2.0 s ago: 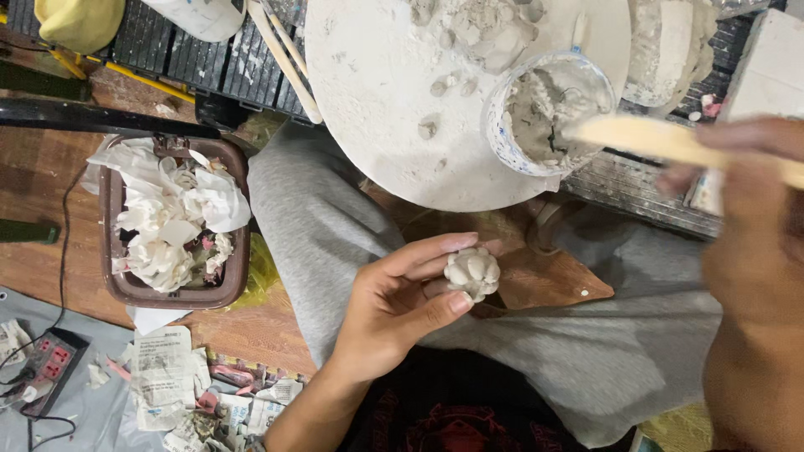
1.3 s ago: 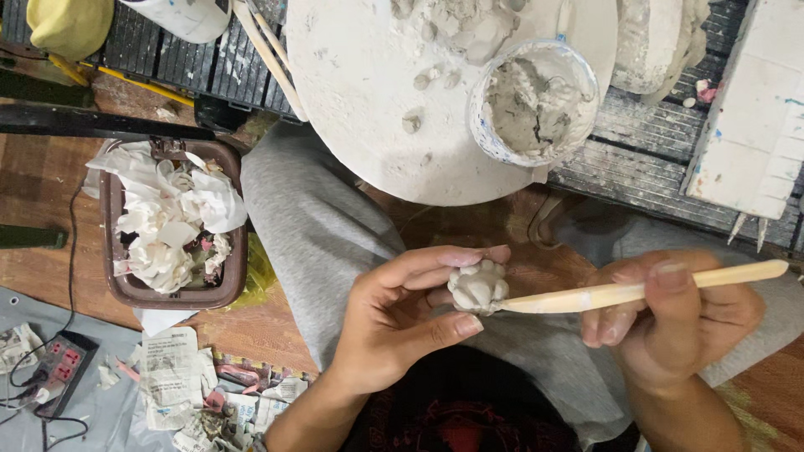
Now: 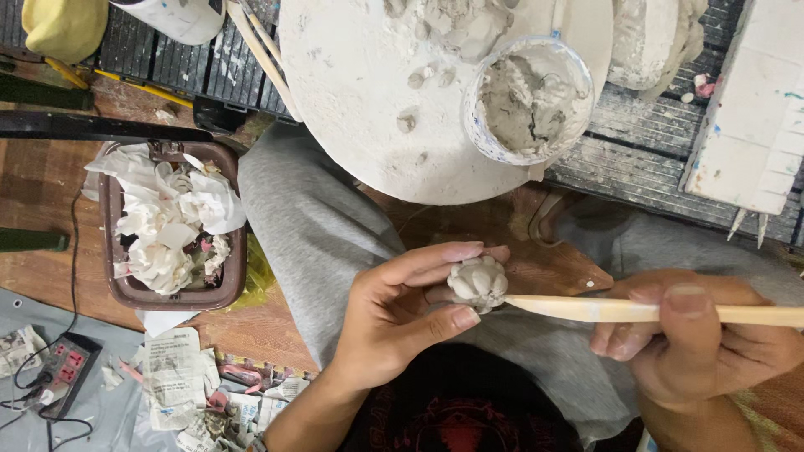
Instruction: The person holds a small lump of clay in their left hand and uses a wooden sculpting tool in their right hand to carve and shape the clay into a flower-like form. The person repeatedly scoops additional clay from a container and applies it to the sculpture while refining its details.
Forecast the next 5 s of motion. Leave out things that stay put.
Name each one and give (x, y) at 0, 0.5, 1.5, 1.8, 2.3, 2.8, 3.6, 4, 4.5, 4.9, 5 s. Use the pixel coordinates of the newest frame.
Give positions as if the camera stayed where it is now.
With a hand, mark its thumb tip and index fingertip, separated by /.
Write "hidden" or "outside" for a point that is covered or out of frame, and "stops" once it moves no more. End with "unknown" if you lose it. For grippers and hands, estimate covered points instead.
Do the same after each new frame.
small grey clay flower: (477, 282) (469, 277) (465, 272) (461, 264) (472, 271) (475, 276) (479, 281) (478, 281) (476, 283) (479, 289) (482, 290)
wooden sculpting knife: (660, 311) (672, 258) (627, 144) (675, 243) (634, 290) (651, 290) (641, 300) (648, 317) (660, 332) (657, 313) (659, 304)
left hand: (471, 312)/(475, 244) (460, 303)/(469, 237) (455, 295)/(465, 234) (455, 292)/(457, 229) (468, 305)/(469, 242) (465, 303)/(472, 239) (469, 306)/(477, 241) (467, 306)/(476, 241) (465, 303)/(476, 242) (472, 308)/(486, 247) (474, 308)/(487, 247)
right hand: (694, 285)/(652, 292) (735, 242)/(698, 234) (616, 132)/(609, 118) (728, 219)/(690, 212) (666, 264)/(629, 285) (689, 260)/(654, 281) (674, 273)/(642, 290) (676, 292)/(645, 291) (706, 329)/(687, 310) (684, 282)/(660, 291) (687, 272)/(663, 287)

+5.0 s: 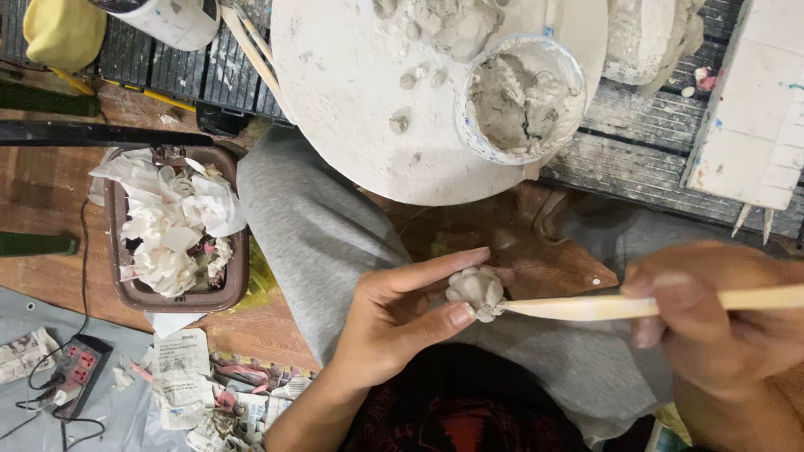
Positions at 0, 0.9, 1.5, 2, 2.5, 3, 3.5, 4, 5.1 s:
small grey clay flower: (476, 293) (481, 303) (480, 308) (482, 291) (483, 294) (481, 293) (481, 295) (483, 299) (486, 306)
wooden sculpting knife: (656, 305) (654, 332) (650, 355) (635, 360) (637, 368) (624, 365) (607, 370) (629, 367) (633, 350)
left hand: (468, 311)/(481, 250) (464, 299)/(496, 263) (460, 301)/(492, 269) (464, 297)/(487, 258) (459, 297)/(487, 260) (464, 309)/(481, 258) (466, 314)/(477, 263) (471, 322)/(479, 266) (469, 319)/(488, 271)
right hand: (683, 272)/(660, 287) (691, 329)/(651, 316) (641, 370)/(623, 340) (623, 382)/(622, 361) (626, 387)/(622, 366) (621, 383)/(617, 367) (610, 383)/(604, 367) (634, 389)/(627, 367) (638, 358)/(628, 345)

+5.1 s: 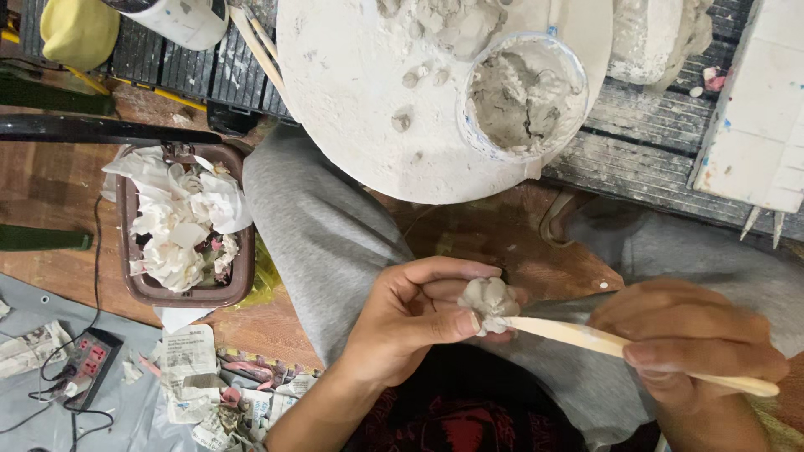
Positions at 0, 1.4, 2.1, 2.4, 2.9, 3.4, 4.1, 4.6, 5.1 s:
small grey clay flower: (489, 304) (493, 318) (498, 327) (499, 330) stops
wooden sculpting knife: (638, 352) (666, 325) (665, 338) (677, 336) (683, 334) (663, 360) (660, 370) (662, 383) (660, 373)
left hand: (472, 317)/(492, 270) (481, 345)/(497, 277) (487, 351)/(507, 288) (485, 351)/(509, 290) (475, 339)/(511, 291) (479, 336)/(521, 294) (482, 339)/(516, 295) (489, 350)/(513, 295) (488, 349)/(512, 294)
right hand: (643, 360)/(633, 346) (687, 325)/(665, 319) (677, 336)/(654, 324) (718, 340)/(691, 328) (730, 335)/(701, 329) (672, 357)/(650, 347) (665, 380)/(649, 373) (666, 389)/(644, 379) (680, 385)/(655, 373)

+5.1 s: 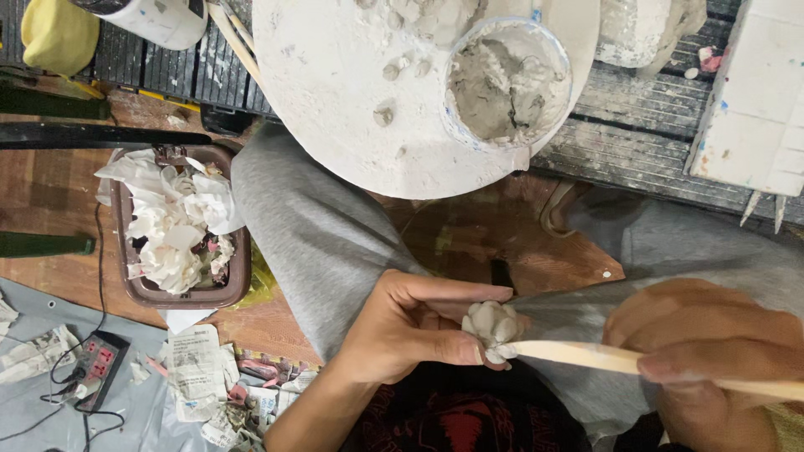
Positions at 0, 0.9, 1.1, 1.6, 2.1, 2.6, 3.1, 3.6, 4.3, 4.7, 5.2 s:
small grey clay flower: (492, 330) (489, 321) (489, 321) (495, 327) (501, 332) (500, 336) (503, 332) (508, 338) (504, 341) (501, 339) (490, 304)
wooden sculpting knife: (657, 367) (661, 337) (656, 349) (669, 325) (665, 308) (673, 328) (669, 370) (672, 350) (666, 349) (679, 307) (683, 295)
left hand: (478, 348)/(502, 290) (486, 358)/(489, 288) (485, 358)/(492, 289) (492, 359)/(504, 290) (499, 360)/(515, 295) (494, 358)/(515, 299) (497, 360)/(512, 296) (500, 364)/(521, 299) (493, 369)/(514, 306) (492, 368)/(508, 302) (485, 342)/(486, 271)
right hand: (677, 379)/(653, 367) (722, 347)/(674, 326) (712, 358)/(661, 333) (694, 304)/(661, 315) (671, 280)/(651, 289) (688, 307)/(665, 310) (708, 395)/(662, 373) (722, 359)/(684, 346) (703, 347)/(671, 357) (706, 275)/(684, 301) (717, 257)/(683, 287)

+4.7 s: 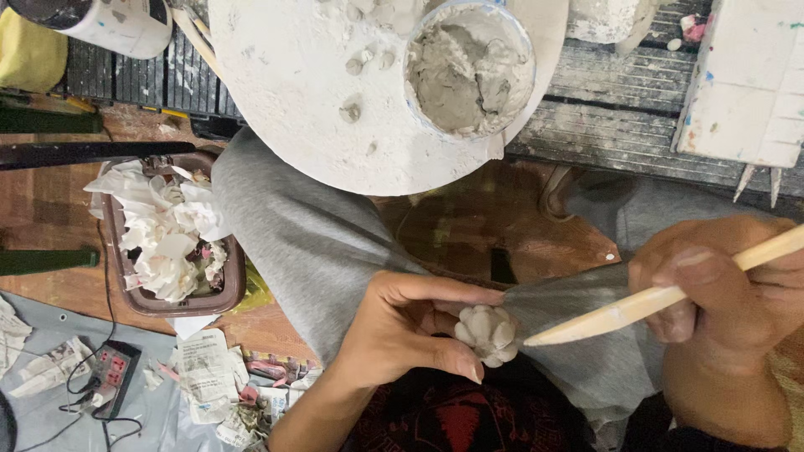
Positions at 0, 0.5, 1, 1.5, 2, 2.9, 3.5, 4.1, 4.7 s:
small grey clay flower: (486, 334) (472, 299) (463, 260) (466, 256) (468, 260) (455, 264) (455, 269) (461, 275) (460, 275)
wooden sculpting knife: (670, 293) (674, 279) (659, 280) (673, 275) (678, 267) (609, 350) (644, 334) (656, 344) (670, 328)
left hand: (477, 365)/(494, 295) (469, 338)/(467, 265) (471, 302)/(447, 227) (467, 294)/(452, 222) (470, 294)/(454, 222) (478, 308)/(428, 238) (470, 320)/(429, 244) (466, 321)/(440, 246) (474, 324)/(435, 247)
right hand: (697, 257)/(675, 286) (709, 237)/(675, 271) (695, 266)/(657, 269) (700, 243)/(660, 252) (700, 236)/(664, 246) (650, 376)/(603, 325) (648, 344)/(635, 312) (685, 356)/(639, 323) (695, 350)/(655, 327)

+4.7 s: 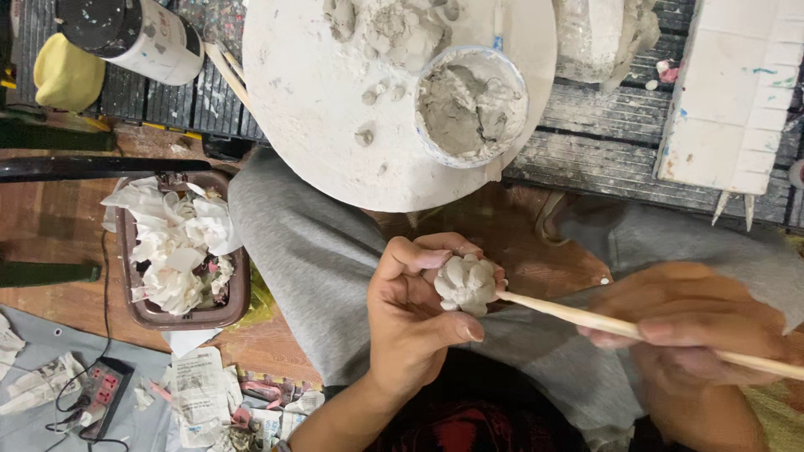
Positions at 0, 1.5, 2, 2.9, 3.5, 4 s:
small grey clay flower: (466, 284) (465, 288) (476, 292) (478, 287) (487, 295) (490, 294)
wooden sculpting knife: (651, 334) (616, 363) (645, 359) (645, 350) (659, 316) (658, 351)
left hand: (479, 328)/(444, 259) (464, 327)/(446, 271) (484, 337)/(456, 265) (485, 329)/(459, 262) (478, 331)/(477, 267) (485, 329)/(480, 266)
right hand: (672, 353)/(638, 333) (614, 365)/(603, 340) (689, 375)/(631, 344) (659, 359)/(626, 325) (669, 341)/(644, 320) (650, 364)/(637, 349)

